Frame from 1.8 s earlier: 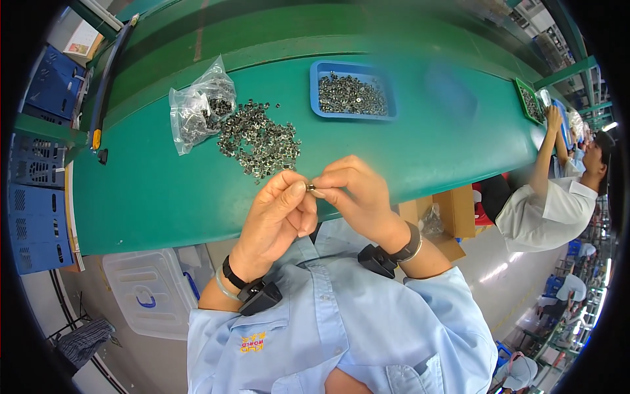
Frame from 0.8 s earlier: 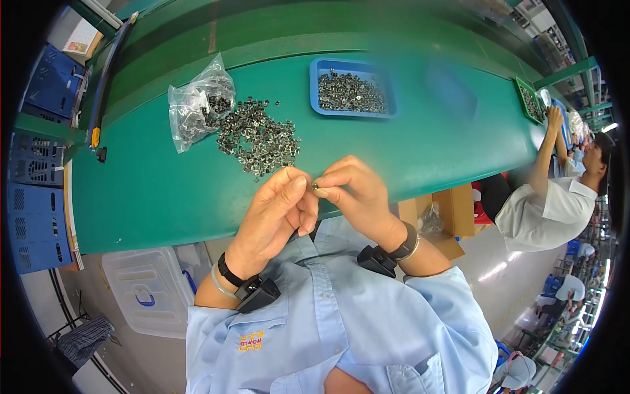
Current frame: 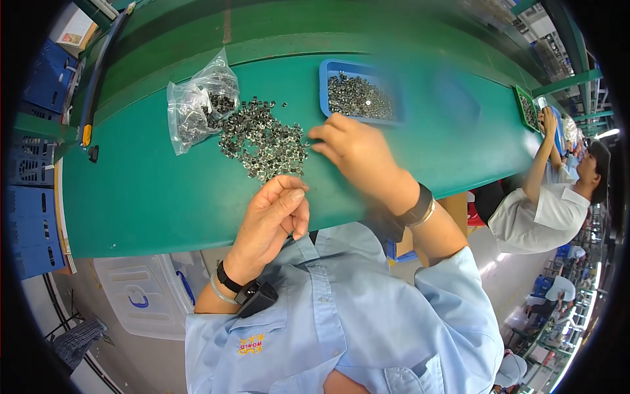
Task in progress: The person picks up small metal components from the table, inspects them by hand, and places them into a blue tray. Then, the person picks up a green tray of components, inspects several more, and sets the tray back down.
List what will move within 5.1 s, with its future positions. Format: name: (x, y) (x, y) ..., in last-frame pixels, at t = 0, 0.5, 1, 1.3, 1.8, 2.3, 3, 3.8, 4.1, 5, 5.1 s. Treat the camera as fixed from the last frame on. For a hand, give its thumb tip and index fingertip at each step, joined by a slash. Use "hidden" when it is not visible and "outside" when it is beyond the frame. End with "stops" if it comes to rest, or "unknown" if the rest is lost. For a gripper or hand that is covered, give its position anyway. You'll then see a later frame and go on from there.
small metal component: (307, 145) (316, 172) (327, 181) (327, 184) (321, 177) (326, 177) (323, 182) (327, 184) (330, 193) stops
left hand: (297, 192)/(305, 189) (302, 179)/(315, 177) (313, 182)/(322, 177) (315, 182)/(327, 182) (312, 177)/(325, 177) (312, 178)/(323, 179) (313, 178)/(319, 185) (313, 178)/(321, 186) (314, 187)/(322, 196) (313, 180)/(323, 193) (314, 182)/(323, 193)
right hand: (322, 146)/(321, 134) (321, 177)/(318, 165) (330, 190)/(328, 174) (335, 188)/(334, 175) (330, 183)/(330, 172) (334, 185)/(335, 176) (328, 188)/(332, 179) (330, 191)/(337, 184) (331, 198)/(339, 192) stops

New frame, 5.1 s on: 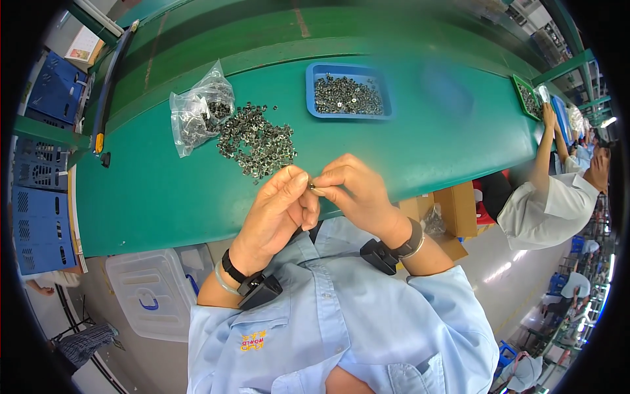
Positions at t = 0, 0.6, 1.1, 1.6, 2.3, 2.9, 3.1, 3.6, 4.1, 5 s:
small metal component: hidden hidden hidden (309, 152) (309, 174) (310, 180) (309, 182) (313, 182) (315, 190) (316, 186)
left hand: (297, 174)/(308, 185) (301, 180)/(311, 180) (267, 167)/(279, 151) (279, 167)/(291, 160) (296, 170)/(308, 178) (299, 174)/(307, 179) (298, 178)/(305, 181) (302, 176)/(307, 181) (301, 182)/(309, 185) (303, 177)/(308, 189)
right hand: (317, 190)/(320, 184) (317, 185)/(320, 178) (322, 138)/(321, 129) (314, 159)/(314, 150) (318, 179)/(319, 171) (316, 184)/(317, 176) (315, 189)/(316, 181) (318, 189)/(320, 180) (319, 195)/(322, 189) (318, 193)/(323, 186)

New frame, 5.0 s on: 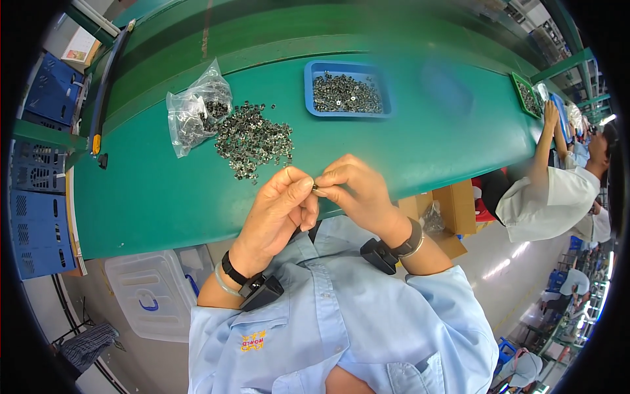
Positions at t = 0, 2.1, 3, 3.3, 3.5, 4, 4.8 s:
right hand: (318, 192)/(322, 185) (238, 177)/(221, 166) (286, 264)/(254, 259) (296, 256)/(261, 250) (318, 200)/(272, 219) (300, 182)/(296, 168) (303, 165)/(295, 141)

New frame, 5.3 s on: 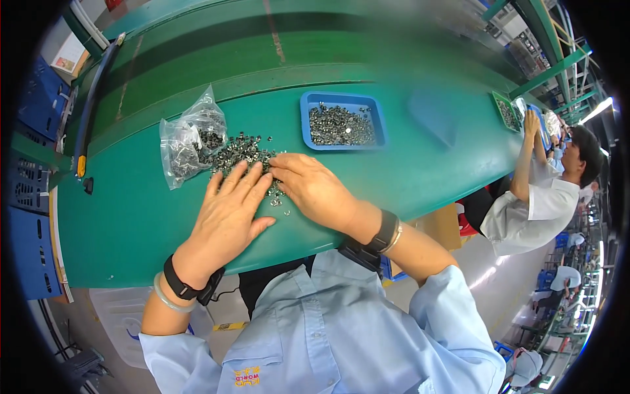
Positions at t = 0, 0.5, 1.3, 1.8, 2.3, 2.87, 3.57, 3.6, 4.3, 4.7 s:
left hand: (269, 221)/(270, 179) (276, 225)/(276, 182) (286, 230)/(292, 186) (290, 235)/(296, 192) (298, 238)/(311, 200) (285, 252)/(297, 221) (315, 216)/(322, 214) (314, 216)/(321, 214) (306, 214)/(319, 217) (307, 215)/(319, 218)
right hand: (285, 187)/(275, 171) (302, 154)/(285, 145) (338, 171)/(328, 162) (331, 174)/(321, 165) (332, 180)/(325, 172) (340, 181)/(336, 173) (328, 224)/(318, 187) (328, 226)/(315, 188) (325, 224)/(327, 214) (324, 223)/(328, 213)

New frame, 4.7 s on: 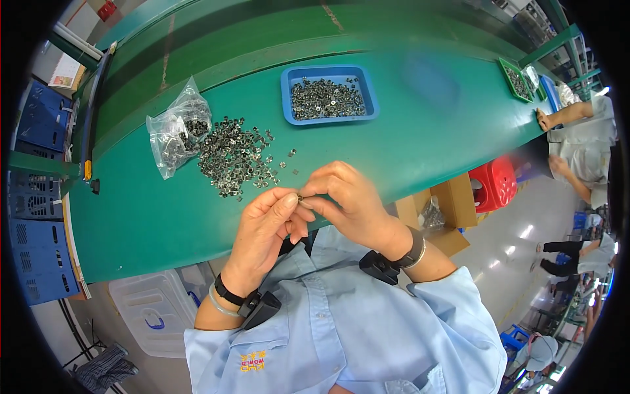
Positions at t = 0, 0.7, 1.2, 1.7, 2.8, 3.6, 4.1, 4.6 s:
left hand: (286, 195)/(302, 197) (278, 195)/(285, 199) (281, 191)/(288, 195) (286, 195)/(298, 199) (284, 194)/(293, 201) (285, 198)/(295, 205) stops
right hand: (307, 202)/(308, 192) (296, 212)/(294, 201) (295, 207)/(299, 200) (310, 203)/(311, 194) (305, 205)/(308, 197) stops

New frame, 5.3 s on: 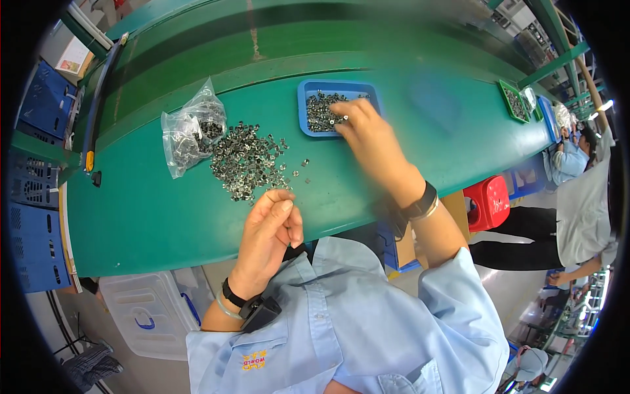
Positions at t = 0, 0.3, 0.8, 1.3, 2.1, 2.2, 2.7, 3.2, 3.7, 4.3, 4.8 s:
small metal component: (305, 163) (307, 162) (312, 194) (315, 204) (312, 209) (313, 208) (316, 219) (322, 219) (327, 210) (316, 208) hidden
left hand: (285, 200)/(292, 196) (284, 202)/(291, 198) (302, 194)/(309, 193) (305, 199)/(312, 202) (302, 204)/(305, 207) (299, 203)/(304, 207) (299, 212)/(309, 215) (306, 207)/(313, 210) (303, 194)/(318, 207) (304, 201)/(312, 205) (282, 204)/(290, 201)
right hand: (336, 131)/(335, 121) (314, 166)/(312, 157) (320, 197)/(319, 188) (318, 207)/(321, 198) (318, 210)/(320, 205) (318, 211)/(319, 205) (318, 220)/(319, 213) (321, 216)/(324, 209) (326, 211)/(329, 204) (319, 210)/(323, 203) (329, 145)/(327, 131)

